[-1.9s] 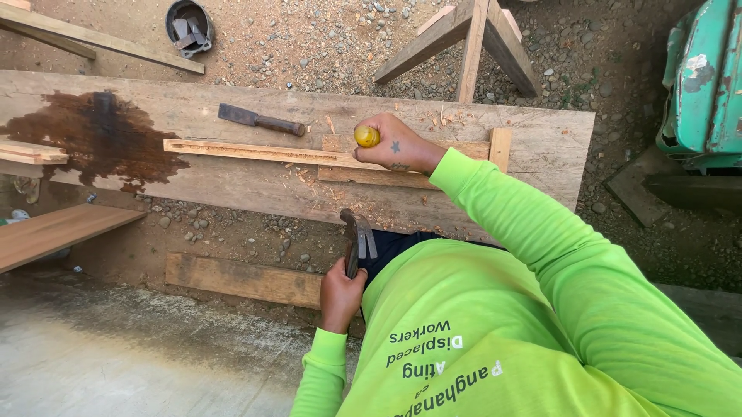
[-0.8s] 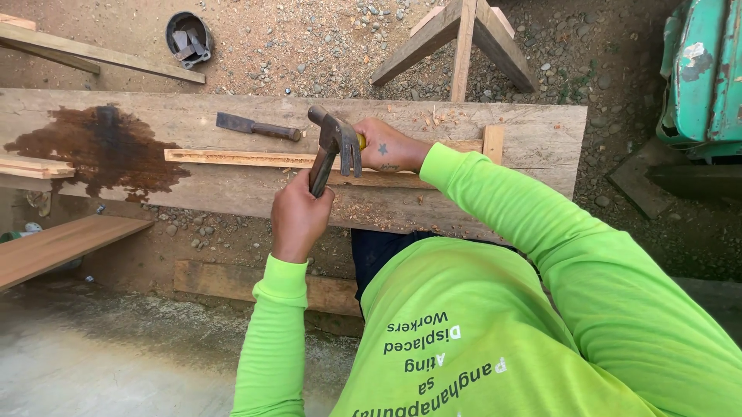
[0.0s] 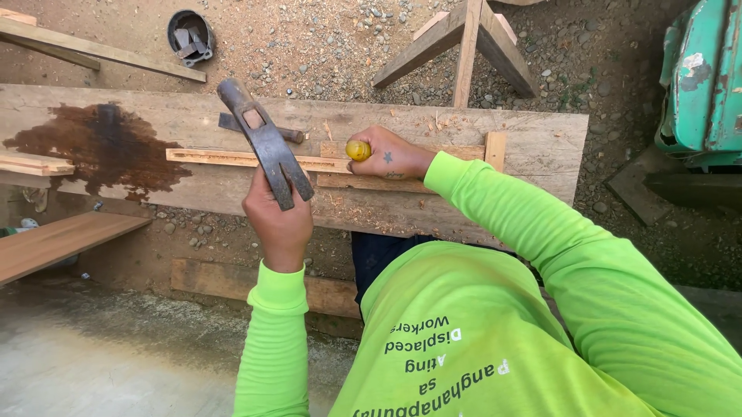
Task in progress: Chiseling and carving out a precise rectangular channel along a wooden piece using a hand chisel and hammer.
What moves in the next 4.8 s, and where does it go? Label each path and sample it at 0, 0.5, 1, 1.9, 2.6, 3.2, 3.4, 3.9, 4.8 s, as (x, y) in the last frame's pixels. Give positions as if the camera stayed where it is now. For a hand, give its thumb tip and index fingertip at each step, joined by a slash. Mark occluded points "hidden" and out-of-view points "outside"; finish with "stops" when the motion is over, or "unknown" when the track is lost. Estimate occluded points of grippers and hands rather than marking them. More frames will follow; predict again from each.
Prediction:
claw hammer: (269, 156) (270, 161) (340, 163) (322, 165) (325, 167) (295, 174) (306, 212) (355, 248) (359, 250)
yellow-handled chisel: (359, 151) (358, 150) (365, 149) (361, 149) (360, 147) (343, 142) (436, 139) (404, 141) (381, 143)
left hand: (301, 172)/(299, 167) (308, 176)/(301, 182) (344, 200)/(340, 191) (337, 195)/(330, 190) (320, 188)/(314, 175) (320, 200)/(315, 199) (322, 232)/(318, 232) (367, 270)/(361, 268) (371, 273)/(365, 270)
right hand: (351, 170)/(360, 166) (350, 170)/(358, 167) (355, 170)/(356, 165) (355, 168)/(366, 164) (352, 168)/(362, 164) (341, 158)/(354, 153) (414, 161)/(435, 155) (381, 160)/(401, 158) (364, 159)/(386, 157)

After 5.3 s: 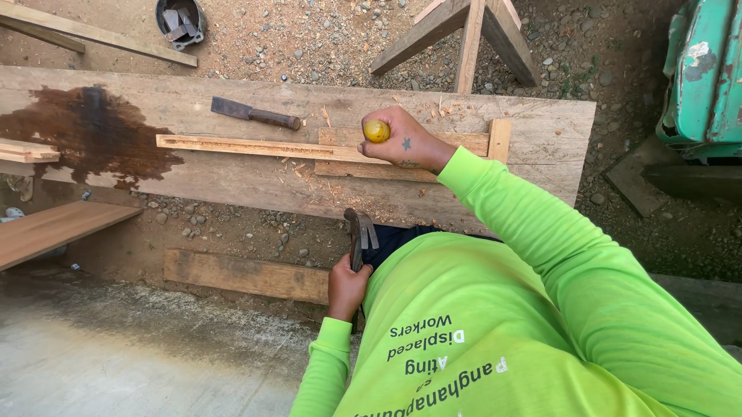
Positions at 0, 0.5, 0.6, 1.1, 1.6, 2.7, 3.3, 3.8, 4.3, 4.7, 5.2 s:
claw hammer: (356, 241) (354, 235) (345, 221) (302, 176) (319, 187) (327, 185) (330, 158) (335, 164) (320, 167) (289, 164) (343, 162)
yellow-handled chisel: (376, 131) (370, 137) (367, 140) (366, 135) (364, 136) (361, 140) stops
left hand: (369, 265)/(363, 260) (367, 260)/(361, 261) (358, 247)/(350, 253) (329, 204)/(325, 198) (341, 212)/(337, 208) (347, 213)/(342, 205) (336, 199)/(329, 196) (339, 203)/(328, 201) (316, 185)/(309, 181) (313, 182)/(307, 174) (341, 202)/(331, 203)
right hand: (361, 148)/(384, 144) (356, 155)/(378, 150) (354, 158)/(373, 152) (351, 152)/(373, 147) (349, 154)/(372, 149) (350, 159)/(365, 154) (350, 166)/(357, 158) (351, 168)/(354, 161) (351, 165)/(360, 160) (352, 166)/(361, 162) (353, 170)/(353, 162)

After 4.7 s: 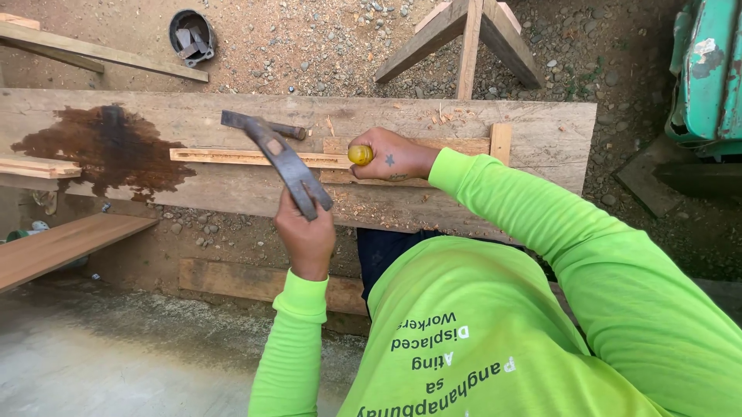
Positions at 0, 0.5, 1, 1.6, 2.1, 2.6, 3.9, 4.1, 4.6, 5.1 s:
claw hammer: (292, 174) (345, 170) (314, 214) (362, 252) (368, 252) (368, 251) (369, 250) (369, 251) (371, 251) (355, 231)
yellow-handled chisel: (361, 154) (360, 152) (359, 150) (398, 125) (379, 137) (374, 137) (357, 135) stops
left hand: (315, 190)/(309, 182) (344, 209)/(334, 210) (335, 235)/(330, 238) (374, 278)/(369, 277) (379, 279)/(376, 272) (379, 279)/(376, 270) (380, 278)/(377, 274) (380, 279)/(377, 274) (382, 278)/(378, 271) (368, 259)/(362, 256)
right hand: (355, 173)/(363, 169) (356, 177)/(355, 170) (360, 172)/(372, 164) (382, 149)/(401, 140) (364, 158)/(386, 152) (362, 156)/(382, 152) (345, 153)/(355, 151) stops

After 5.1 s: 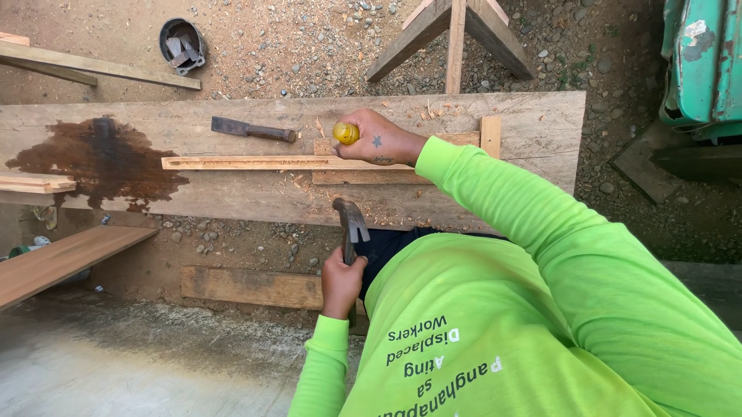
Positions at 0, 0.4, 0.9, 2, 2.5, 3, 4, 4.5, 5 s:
claw hammer: (349, 231) (311, 151) (320, 149) (322, 166) (304, 196) (347, 231) (353, 236) (328, 207) (331, 166)
yellow-handled chisel: (345, 133) (344, 139) (349, 141) (348, 144) (388, 146) (416, 125) (353, 133) (353, 151) (360, 151)
left hand: (363, 258)/(357, 256) (326, 186)/(321, 178) (331, 181)/(324, 175) (325, 201)/(319, 191) (328, 224)/(323, 218) (364, 258)/(358, 261) (368, 263)/(363, 264) (346, 234)/(341, 236) (337, 204)/(330, 196)
right hand: (335, 152)/(346, 149) (338, 159)/(343, 153) (339, 160)/(340, 152) (338, 166)/(340, 160) (371, 167)/(393, 160) (391, 139)/(407, 142) (337, 150)/(354, 148) (341, 169)/(355, 162) (347, 172)/(349, 163)

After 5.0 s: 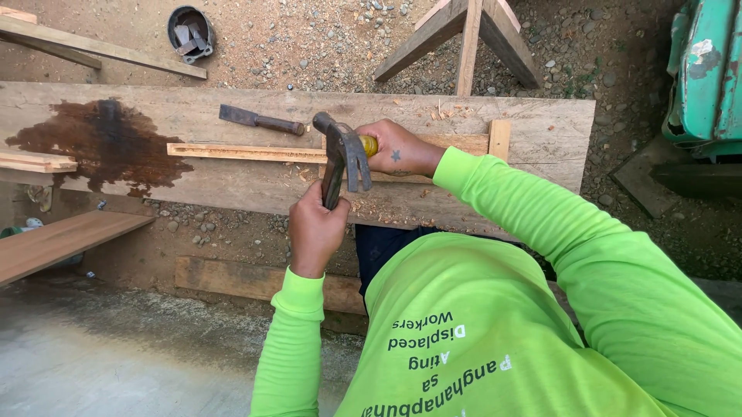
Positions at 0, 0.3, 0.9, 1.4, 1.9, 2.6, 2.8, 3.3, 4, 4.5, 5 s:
claw hammer: (339, 160) (345, 161) (343, 163) (341, 162) (342, 169) (312, 227) (315, 243) (346, 239) stops
yellow-handled chisel: (368, 146) (369, 147) (368, 150) (367, 150) (362, 146) (372, 147) (388, 126) (369, 140) (362, 136) stops
left hand: (343, 198)/(336, 190) (348, 191)/(341, 186) (344, 202)/(336, 203) (340, 203)/(331, 202) (345, 209)/(337, 204) (335, 249)/(331, 252) (340, 265)/(334, 269) (362, 266)/(357, 265) stops
right hand: (354, 166)/(356, 158) (352, 166)/(358, 159) (354, 173)/(353, 163) (356, 173)/(357, 165) (354, 171)/(358, 164) (374, 171)/(385, 162) (370, 153)/(394, 149) (355, 158)/(378, 152) (352, 155)/(366, 152) (351, 155)/(362, 153) (351, 158)/(359, 154)

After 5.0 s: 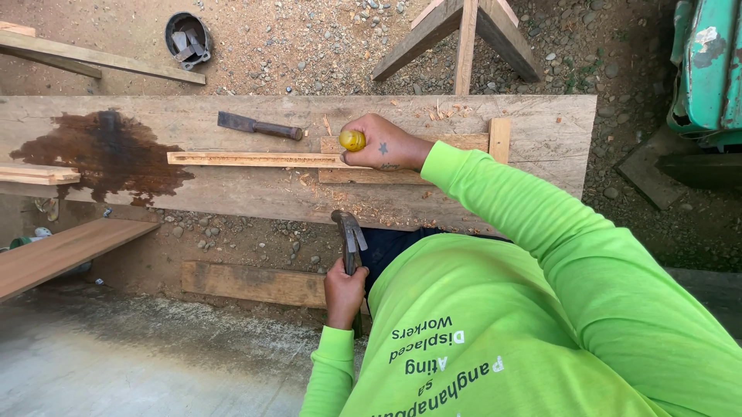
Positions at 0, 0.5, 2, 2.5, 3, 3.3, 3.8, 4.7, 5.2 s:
claw hammer: (350, 242) (288, 195) (323, 201) (324, 201) (331, 180) (233, 214) (282, 181) (335, 173) (339, 172)
yellow-handled chisel: (352, 140) (356, 149) (353, 146) (353, 147) (356, 156) (352, 159) (352, 157) (357, 155) (362, 152)
left hand: (364, 267)/(360, 268) (321, 215)/(317, 214) (347, 227)/(341, 231) (349, 227)/(342, 231) (342, 214)/(336, 206) (292, 203)/(282, 206) (310, 204)/(305, 193) (342, 211)/(336, 211) (342, 211)/(336, 211)
right hand: (345, 158)/(353, 154) (348, 169)/(358, 163) (345, 166)/(356, 161) (346, 167)/(356, 162) (353, 177)/(360, 168) (349, 177)/(354, 172) (349, 177)/(356, 169) (352, 176)/(356, 169) (356, 176)/(359, 169)

